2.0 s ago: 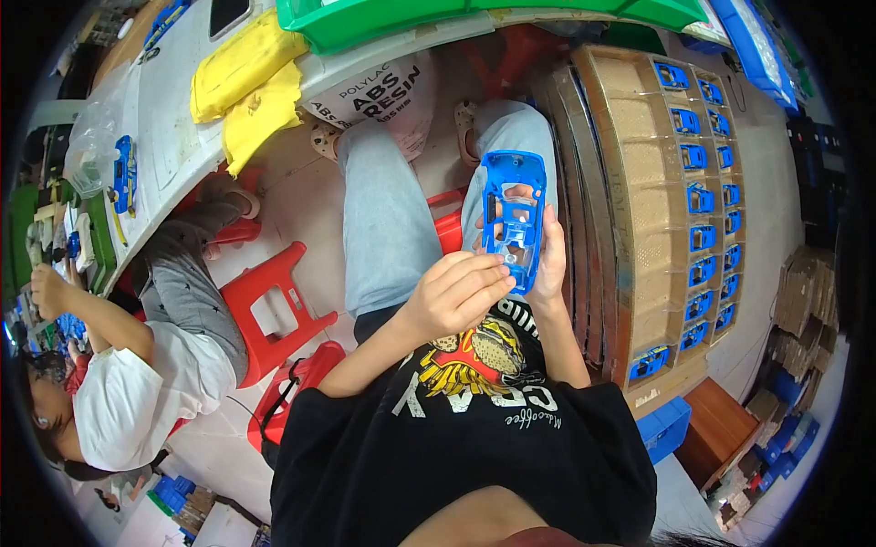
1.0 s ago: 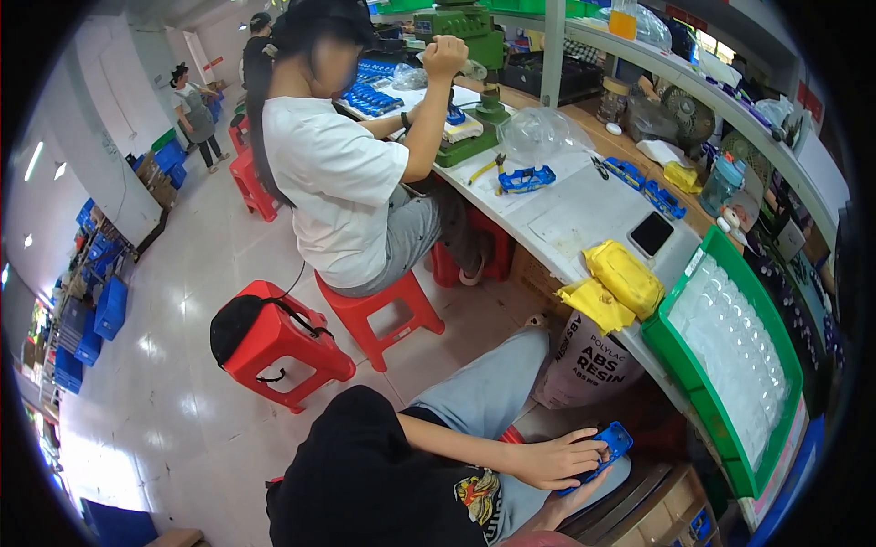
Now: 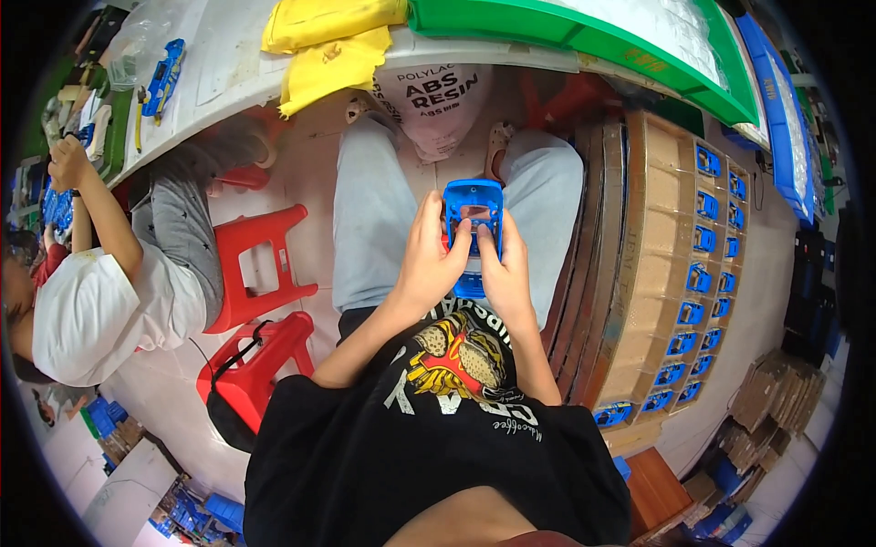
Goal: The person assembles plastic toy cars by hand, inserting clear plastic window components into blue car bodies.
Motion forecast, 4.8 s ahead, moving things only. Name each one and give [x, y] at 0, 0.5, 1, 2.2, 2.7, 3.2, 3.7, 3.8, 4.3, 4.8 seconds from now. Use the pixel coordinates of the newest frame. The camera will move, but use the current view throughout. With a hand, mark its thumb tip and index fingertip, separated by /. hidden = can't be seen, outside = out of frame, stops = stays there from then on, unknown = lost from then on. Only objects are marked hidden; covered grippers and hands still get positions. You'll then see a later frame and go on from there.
blue toy car body: [474, 238] [475, 227] [469, 226] [347, 132] [179, 66] stops
blue toy car body: [613, 414] [613, 414] [613, 414] [613, 414] [613, 414] [613, 414] [608, 413] [611, 412] [627, 313] [437, 242]
clear plastic car window: hidden hidden hidden hidden hidden hidden outside [429, 17] [318, 41] [319, 52]
left hand: [467, 219]/[459, 205] [471, 227]/[461, 204] [468, 213]/[461, 202] [379, 154]/[312, 116] outside outside [473, 26]/[470, 30] [414, 61]/[408, 66] [336, 78]/[325, 70] [344, 95]/[330, 57]
right hand: [482, 222]/[481, 219] [486, 218]/[484, 216] [482, 217]/[483, 218] [427, 277]/[459, 211] [563, 256]/[569, 247] [627, 396]/[637, 398] [596, 415]/[616, 411] [603, 413]/[621, 408] [629, 321]/[646, 305] [461, 222]/[411, 225]

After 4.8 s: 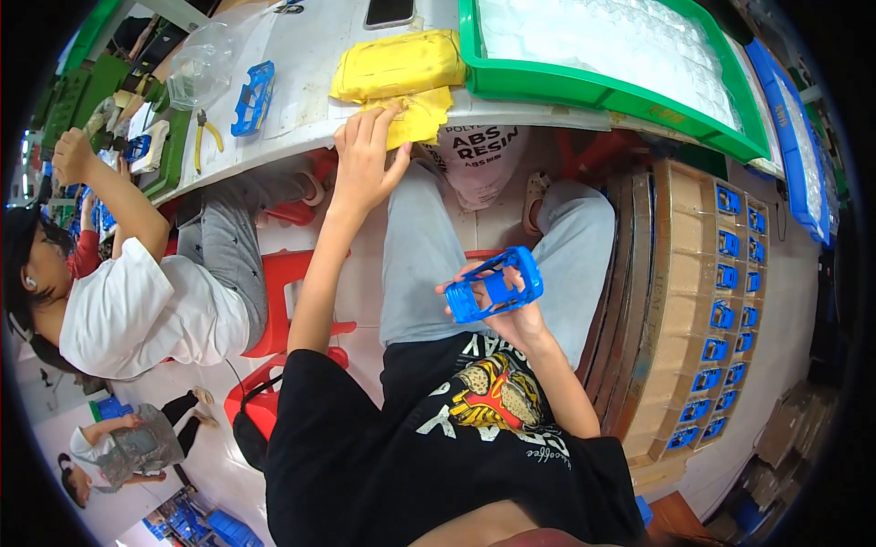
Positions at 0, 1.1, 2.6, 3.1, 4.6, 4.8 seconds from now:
blue toy car body: [493, 284] [550, 303] [575, 288] [570, 293] [556, 279] [561, 279]
clear plastic car window: [387, 105] [405, 117] [555, 306] [565, 301] [554, 278] [558, 278]
left hand: [408, 147]/[397, 111] [408, 154]/[411, 135] [523, 334]/[545, 330] [555, 331]/[570, 306] [554, 266]/[549, 259] [556, 266]/[553, 256]
right hand: [511, 268]/[466, 269] [576, 281]/[526, 296] [603, 290]/[568, 262] [600, 298]/[571, 267] [564, 274]/[562, 269] [567, 273]/[565, 268]

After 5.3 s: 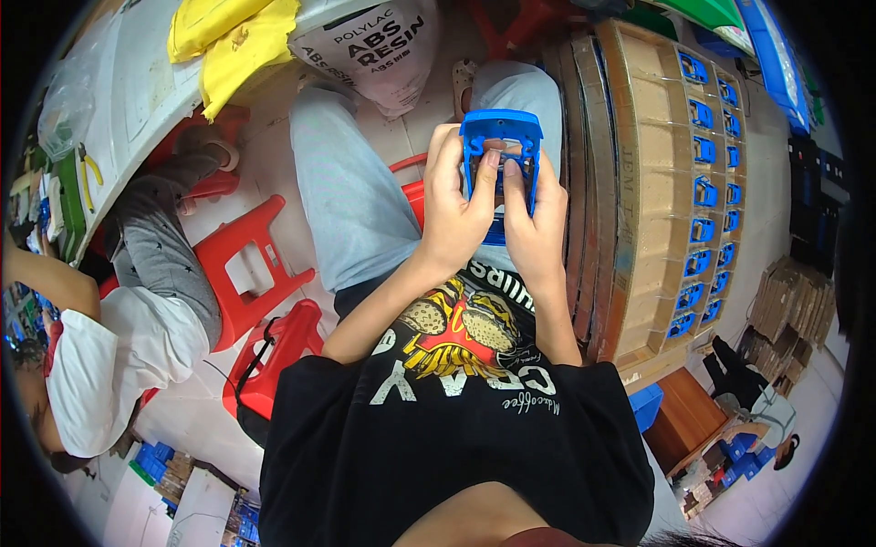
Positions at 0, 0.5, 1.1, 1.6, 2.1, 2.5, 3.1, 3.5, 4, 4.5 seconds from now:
blue toy car body: [501, 176] [498, 178] [489, 173] [192, 126] [109, 95] stops
blue toy car body: [704, 193] [704, 193] [704, 193] [704, 193] [696, 191] [711, 204] [613, 169] [509, 147] [520, 164] [565, 167]
clear plastic car window: hidden hidden hidden hidden hidden hidden outside [383, 153] [424, 130] [474, 140]
left hand: [492, 154]/[488, 142] [490, 157]/[483, 150] [484, 154]/[476, 139] [206, 117]/[172, 105] unknown
right hand: [511, 164]/[507, 160] [508, 165]/[505, 162] [500, 183]/[501, 169] [637, 192]/[660, 176] [690, 189]/[707, 192] [701, 194]/[721, 208] [682, 138]/[682, 125] [517, 113]/[491, 135] [538, 125]/[488, 151] [597, 138]/[505, 140]

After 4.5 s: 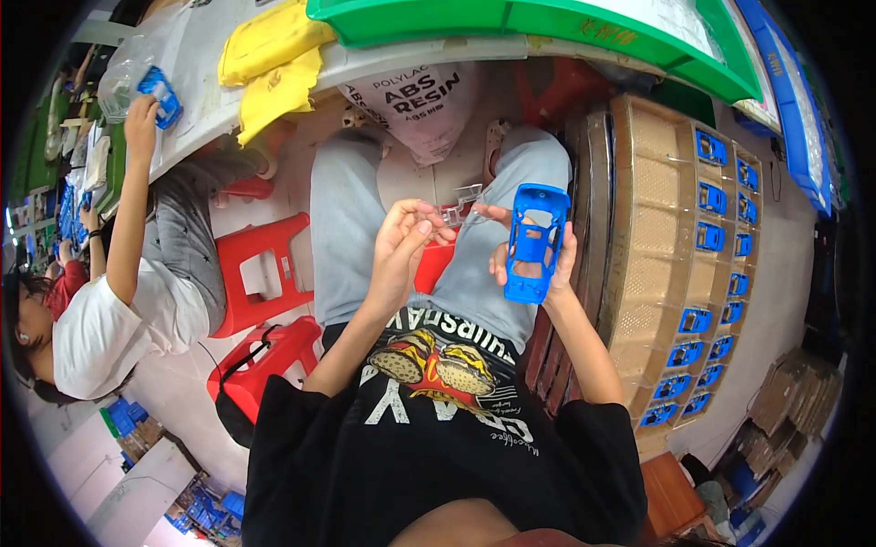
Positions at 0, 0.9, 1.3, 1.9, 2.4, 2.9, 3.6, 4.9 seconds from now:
blue toy car body: [535, 243] [524, 241] [529, 234] [524, 235] [514, 232] [517, 241] [503, 225] [180, 83]
blue toy car body: [710, 237] [710, 237] [710, 237] [710, 237] [710, 237] [710, 237] [710, 237] [674, 210]
clear plastic car window: [458, 206] [480, 217] [523, 260] [523, 246] [514, 237] [516, 240] [506, 222] hidden
left hand: [427, 220]/[430, 206] [460, 228]/[458, 219] [498, 305]/[508, 296] [519, 277]/[524, 251] [511, 215]/[504, 207] [512, 225]/[504, 212] [515, 218]/[499, 198] outside
right hand: [581, 218]/[493, 209] [549, 222]/[504, 210] [559, 221]/[516, 206] [553, 222]/[529, 209] [525, 229]/[523, 215] [524, 228]/[527, 232] [514, 233]/[516, 226] [668, 233]/[691, 213]

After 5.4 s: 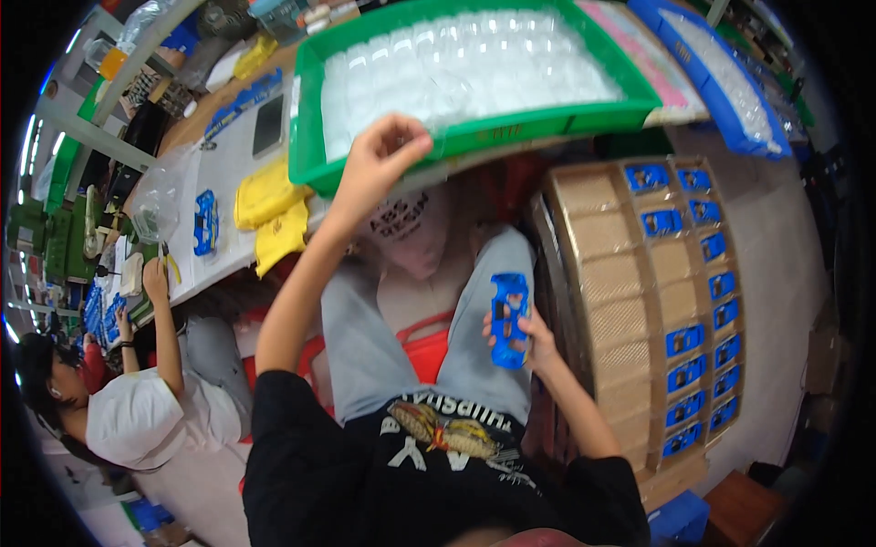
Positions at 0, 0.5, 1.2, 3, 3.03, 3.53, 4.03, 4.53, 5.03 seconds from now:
clear plastic car window: [441, 142] [465, 301] [467, 303] [511, 336] [511, 336] [513, 332] [508, 329] [506, 327] [498, 318]
left hand: [422, 144]/[417, 139] [439, 315]/[446, 311] [437, 322]/[448, 318] [487, 374]/[509, 365] [487, 372]/[509, 362] [489, 367]/[504, 356] [510, 355]/[512, 333] [508, 319]/[498, 316] [493, 306]/[485, 299]
right hand: [521, 318]/[502, 295] [549, 321]/[488, 294] [548, 319]/[484, 297] [537, 298]/[501, 293] [537, 298]/[501, 293] [538, 298]/[503, 295] [530, 304]/[503, 307] [523, 307]/[503, 307] [503, 317]/[504, 310]

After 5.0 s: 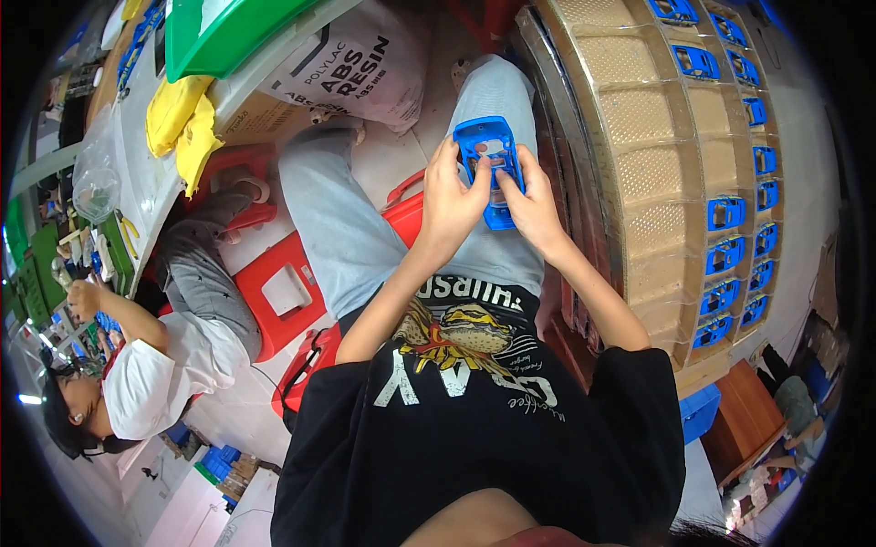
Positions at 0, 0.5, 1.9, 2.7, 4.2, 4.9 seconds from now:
blue toy car body: [491, 172] [486, 179] [480, 166] [147, 182] [74, 226] [74, 226]
blue toy car body: [694, 62] [694, 62] [694, 62] [694, 62] [696, 67] [616, 107]
clear plastic car window: hidden hidden hidden hidden [320, 85] [320, 159]
left hand: [483, 158]/[472, 149] [483, 167]/[480, 154] [474, 154]/[470, 149] [141, 173]/[130, 187] [302, 163]/[305, 141] [313, 195]/[308, 178]
right hand: [499, 170]/[499, 161] [494, 170]/[494, 168] [496, 178]/[489, 166] [467, 205]/[466, 171] [700, 53]/[715, 65] [648, 96]/[589, 67]

